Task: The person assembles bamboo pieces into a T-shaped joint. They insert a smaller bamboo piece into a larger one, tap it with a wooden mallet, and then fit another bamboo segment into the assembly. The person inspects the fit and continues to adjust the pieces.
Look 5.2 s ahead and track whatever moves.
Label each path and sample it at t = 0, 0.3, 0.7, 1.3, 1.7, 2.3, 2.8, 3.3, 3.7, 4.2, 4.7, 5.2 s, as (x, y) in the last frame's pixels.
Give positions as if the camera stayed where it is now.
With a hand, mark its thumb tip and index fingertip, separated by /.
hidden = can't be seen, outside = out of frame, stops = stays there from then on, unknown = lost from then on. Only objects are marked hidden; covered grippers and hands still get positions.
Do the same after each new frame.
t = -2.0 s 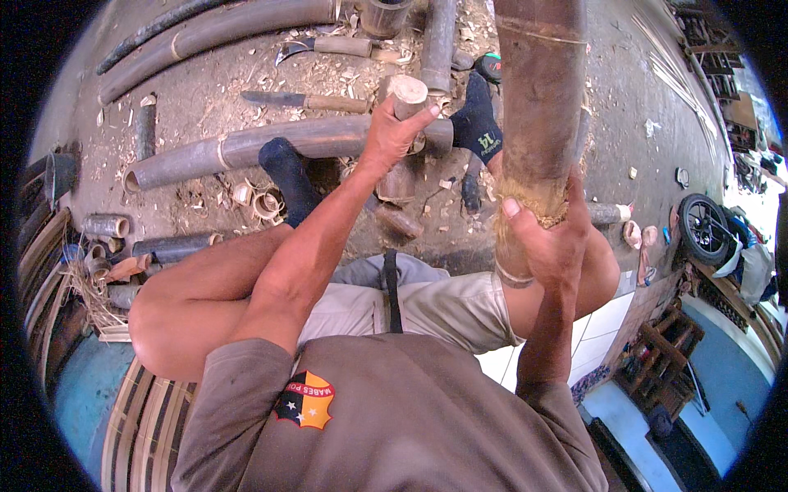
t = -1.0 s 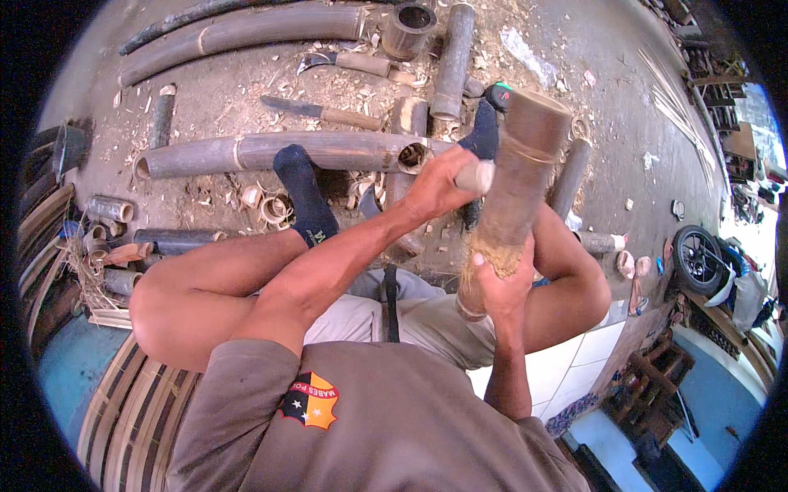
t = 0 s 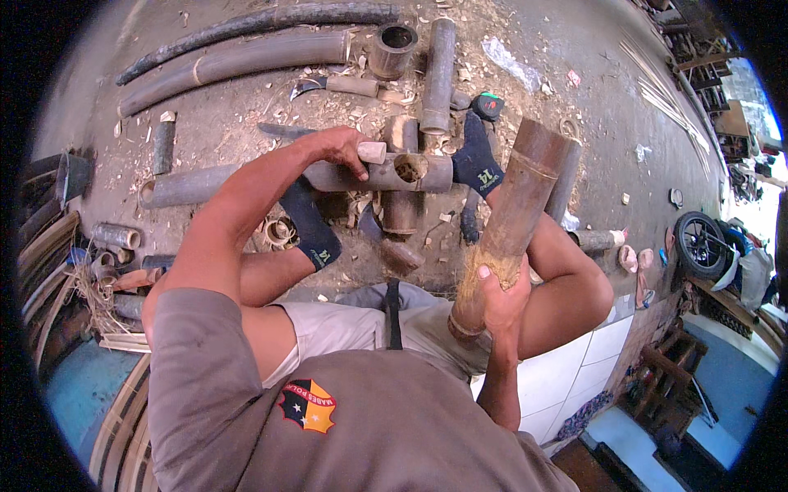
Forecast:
brown bamboo mallet with frayed grip: (513, 224) (515, 214) (526, 225) (511, 231) (504, 233) (492, 224) (513, 222) (514, 229) (513, 243) (495, 225) (468, 219) (471, 223)
wooden-handled chisel: (362, 151) (374, 113) (455, 214) (437, 215) (438, 211) (432, 203) (438, 205) (438, 203) (436, 209) (433, 204) (428, 196) (432, 202)
left hand: (360, 181)/(374, 158) (387, 139)/(383, 120) (457, 223)/(462, 192) (454, 228)/(454, 205) (449, 226)/(452, 204) (443, 221)/(446, 201) (450, 223)/(454, 200) (447, 216)/(450, 196) (444, 223)/(445, 202) (441, 221)/(443, 202) stops
right hand: (482, 269)/(506, 240) (479, 263)/(505, 235) (481, 279)/(513, 249) (469, 294)/(500, 259) (462, 294)/(493, 261) (443, 275)/(477, 250) (456, 282)/(494, 244) (456, 287)/(495, 250) (453, 294)/(489, 260) (439, 275)/(473, 248) (435, 268)/(462, 243) (440, 270)/(466, 244)

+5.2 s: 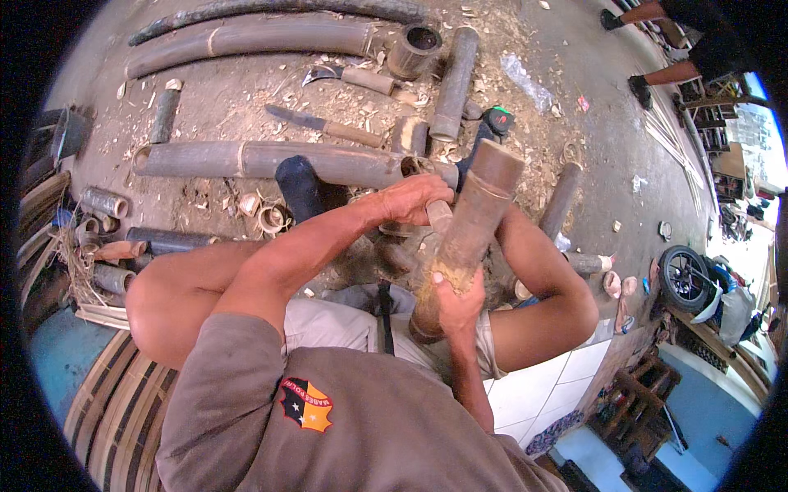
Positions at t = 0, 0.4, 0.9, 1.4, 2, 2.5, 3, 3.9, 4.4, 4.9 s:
brown bamboo mallet with frayed grip: (469, 234) (480, 235) (483, 230) (476, 217) (525, 225) (534, 151) (522, 157) stops
wooden-handled chisel: (436, 209) (439, 214) (437, 206) (436, 198) (464, 198) (360, 120) (349, 110) stops
long bamboo pole with a cut hole: (295, 160) (295, 160) (295, 160) (295, 160) (295, 160) (295, 160) (293, 168) (303, 145) (304, 42) (250, 41)
short gray bamboo tube with tapered end: (454, 84) (454, 84) (454, 84) (454, 84) (454, 84) (454, 84) (454, 84) (469, 255) (470, 189) (449, 207)
left hand: (437, 224)/(447, 206) (439, 225)/(449, 201) (444, 213)/(445, 190) (446, 200)/(443, 179) (457, 203)/(464, 178) (366, 137)/(355, 121) (363, 137)/(351, 138) (357, 169)/(380, 123) (327, 73)/outside (248, 98)/outside
right hand: (434, 277)/(462, 254) (447, 281)/(468, 260) (441, 283)/(470, 253) (436, 267)/(472, 243) (495, 252)/(519, 230) (528, 175)/(554, 168) (455, 117)/(478, 116) (439, 305)/(440, 294) (427, 282)/(462, 248) (439, 289)/(501, 257)

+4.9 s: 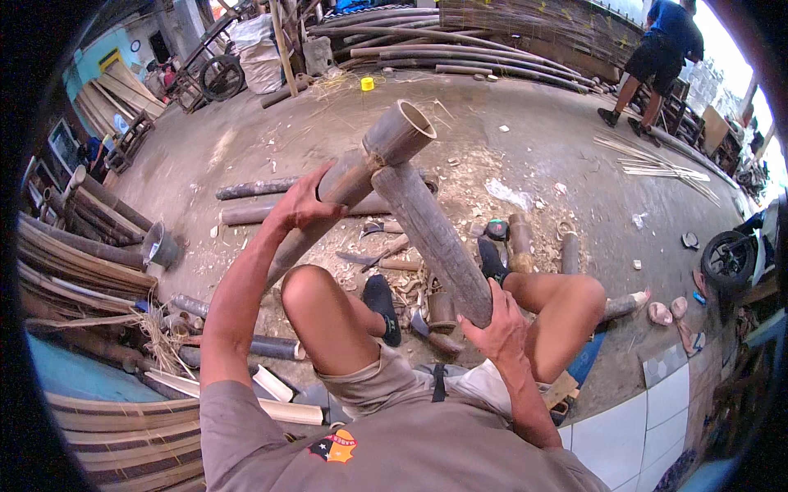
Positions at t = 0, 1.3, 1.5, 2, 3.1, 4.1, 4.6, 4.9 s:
long bamboo pole with a cut hole: (335, 191) (288, 274) (293, 296) (295, 290) (336, 205) (348, 194) (372, 238) (377, 234)
short gray bamboo tube with tapered end: (437, 244) (410, 312) (427, 335) (434, 324) (456, 242) (455, 217) (449, 237) (452, 235)
left hand: (339, 213)/(333, 162) (296, 313)/(278, 247) (304, 329)/(279, 266) (306, 326)/(282, 262) (369, 205)/(365, 168) (377, 202)/(367, 160) (414, 251)/(410, 204) (413, 250)/(410, 202)
right hand: (463, 319)/(492, 279) (462, 358)/(472, 306) (466, 371)/(471, 316) (474, 361)/(488, 312) (471, 309)/(490, 269) (465, 270)/(488, 232) (501, 233)/(507, 227) (475, 111)/(495, 108)

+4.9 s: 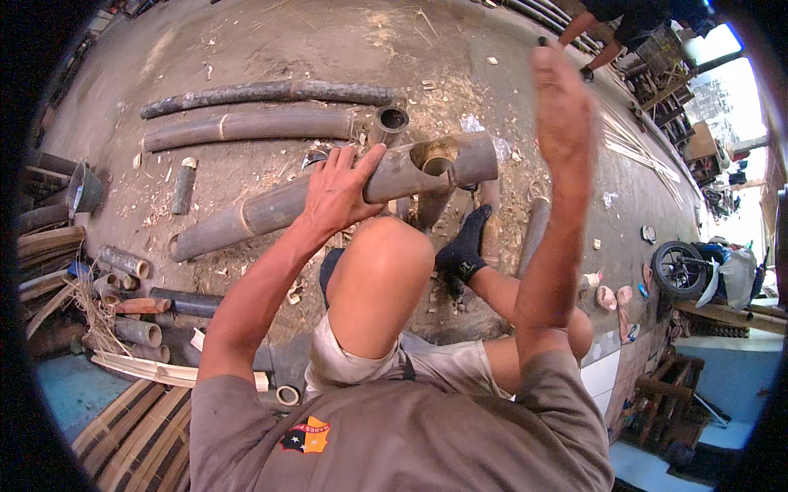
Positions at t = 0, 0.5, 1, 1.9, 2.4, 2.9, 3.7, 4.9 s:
long bamboo pole with a cut hole: (332, 191) (325, 189) (330, 172) (327, 175) (325, 176) (333, 178) (339, 180) (341, 183)
short gray bamboo tube with tapered end: (431, 203) (430, 199) (436, 195) (439, 203) (438, 205) (451, 209) stops
left hand: (375, 208)/(380, 148) (238, 228)/(230, 240) (207, 201)/(222, 188) (214, 177)/(228, 170) (218, 180)/(232, 169) (226, 174)/(239, 166) (221, 181)/(238, 171) (233, 181)/(249, 174)
right hand: (522, 65)/(535, 63) (446, 106)/(468, 108) (479, 124)/(480, 121) (478, 96)/(485, 109) (501, 103)/(501, 108) (502, 162)/(493, 160) (498, 165)/(489, 165) (490, 173)/(485, 171)

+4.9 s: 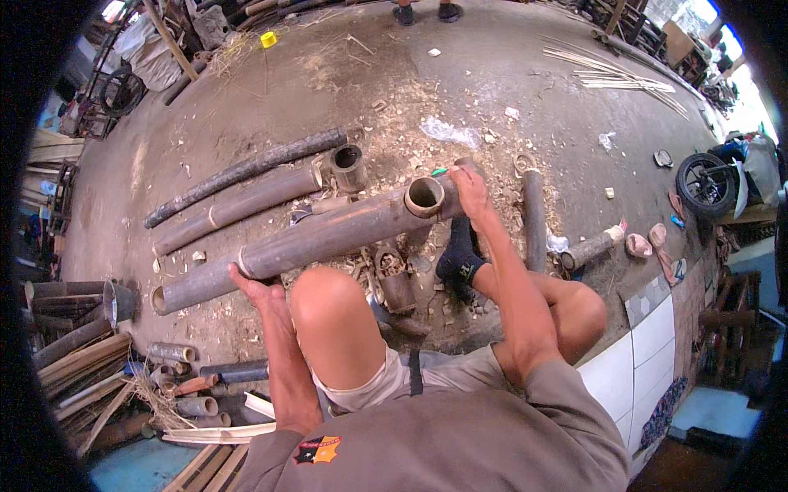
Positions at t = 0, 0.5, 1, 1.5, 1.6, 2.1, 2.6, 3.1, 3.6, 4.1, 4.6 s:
long bamboo pole with a cut hole: (314, 239) (317, 245) (321, 258) (292, 236) (297, 231) (264, 227) (249, 270) (248, 274) (243, 282) stops
short gray bamboo tube with tapered end: (420, 225) (415, 224) (420, 233) (408, 218) (425, 219) (405, 207) (389, 262) (373, 266) (365, 248) (357, 249) (315, 266)
left hand: (228, 267)/(243, 254) (231, 274)/(251, 258) (243, 286)/(261, 271) (199, 269)/(214, 242) (197, 258)/(216, 229) (155, 266)/(180, 242) (143, 313)/(155, 279) (154, 321)/(164, 282) (167, 337)/(173, 300) (175, 332)/(178, 299) (183, 317)/(190, 286)
right hand: (452, 172)/(450, 172) (446, 172)/(442, 170) (450, 199)/(442, 204) (509, 111)/(477, 107) (475, 91)/(436, 79) (399, 287)/(439, 237) (384, 333)/(407, 288) (381, 343)/(391, 286) (383, 330)/(400, 285) (383, 340)/(400, 290) (374, 359)/(390, 304)

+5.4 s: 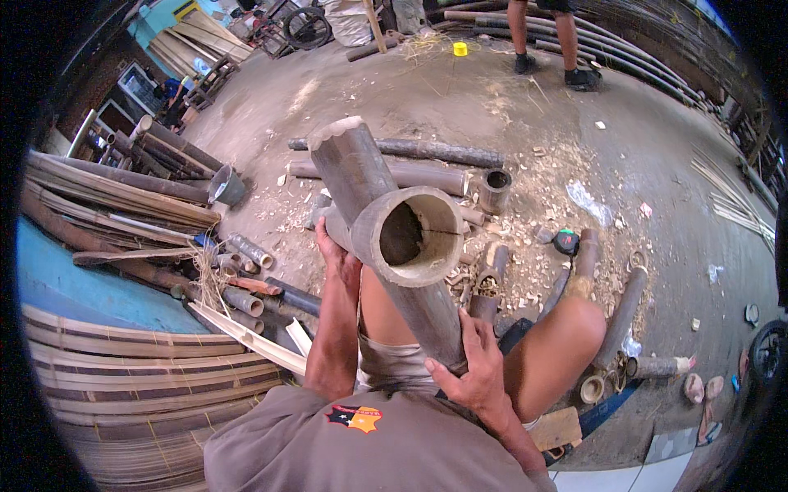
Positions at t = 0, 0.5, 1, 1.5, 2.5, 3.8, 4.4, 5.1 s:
long bamboo pole with a cut hole: (351, 228) (363, 241) (333, 255) (334, 258) (333, 288) (375, 264) (372, 259) (371, 257)
short gray bamboo tube with tapered end: (396, 258) (371, 254) (330, 270) (310, 292) (308, 337) (424, 269) stops
left hand: (317, 217)/(343, 200) (321, 221)/(358, 211) (310, 254)/(346, 239) (291, 272)/(323, 252) (294, 287)/(323, 267) (337, 240)/(362, 224) stops
right hand: (428, 362)/(461, 309) (398, 349)/(440, 254) (378, 356)/(387, 258) (386, 382)/(378, 299) (389, 400)/(365, 316) (434, 343)/(453, 299) (420, 354)/(471, 274) (421, 340)/(458, 303)

